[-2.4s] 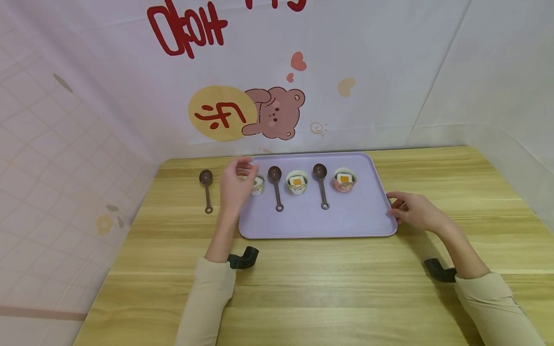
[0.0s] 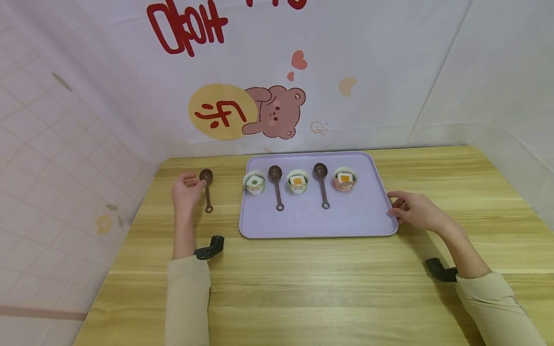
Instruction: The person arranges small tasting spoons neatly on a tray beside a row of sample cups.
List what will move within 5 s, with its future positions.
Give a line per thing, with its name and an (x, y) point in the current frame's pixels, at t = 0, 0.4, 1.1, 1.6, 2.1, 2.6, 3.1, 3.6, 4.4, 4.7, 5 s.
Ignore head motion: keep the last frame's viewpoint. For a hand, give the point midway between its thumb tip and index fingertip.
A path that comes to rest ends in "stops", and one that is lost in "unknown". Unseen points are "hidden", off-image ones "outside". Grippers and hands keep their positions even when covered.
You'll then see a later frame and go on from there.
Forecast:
brown plastic spoon: (207, 186) (207, 186) (207, 186) (209, 186) (209, 187) (208, 181) (210, 176) (217, 169) (232, 162) (240, 160) (247, 160)
left hand: (198, 178) (199, 183) (204, 191) (207, 192) (208, 193) (209, 189) (211, 184) (217, 178) (232, 172) (240, 171) (248, 170)

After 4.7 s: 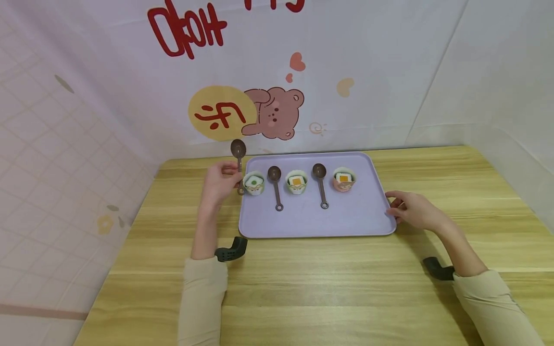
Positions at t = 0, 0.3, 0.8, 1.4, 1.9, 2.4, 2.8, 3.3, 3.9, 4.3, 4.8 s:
brown plastic spoon: (239, 161) (246, 161) (257, 159) (271, 158) (287, 158) (300, 159) (314, 161) (328, 163) (341, 166) (350, 167) (360, 169)
left hand: (240, 171) (247, 170) (258, 170) (272, 168) (288, 168) (303, 169) (317, 171) (331, 173) (344, 176) (354, 177) (363, 178)

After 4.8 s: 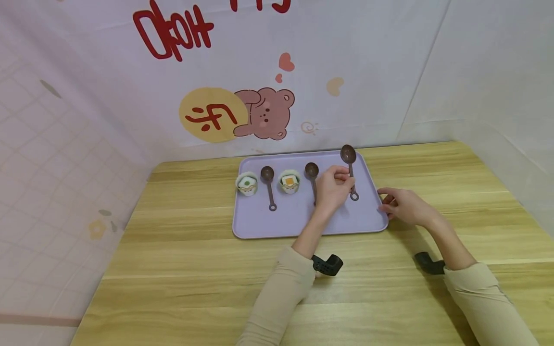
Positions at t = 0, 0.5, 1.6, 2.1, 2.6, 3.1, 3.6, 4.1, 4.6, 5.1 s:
brown plastic spoon: (351, 167) (358, 170) (367, 179) (364, 182) (365, 182) (365, 181) stops
left hand: (354, 176) (362, 179) (370, 185) (369, 187) (369, 188) (369, 189) (368, 189) (368, 189) (368, 189) (372, 192)

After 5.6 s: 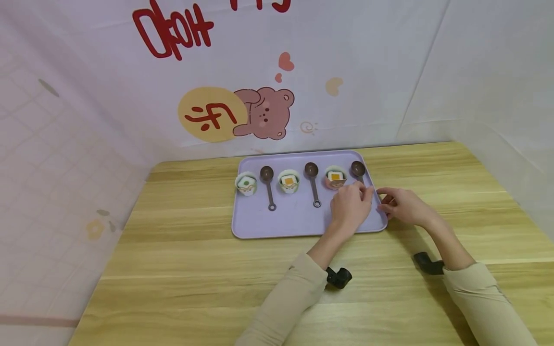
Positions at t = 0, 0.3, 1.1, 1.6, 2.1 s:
left hand: (372, 191) (375, 193) (371, 198) (355, 198) (341, 200)
right hand: (380, 201) (380, 200) (379, 193) (379, 189) (375, 187)

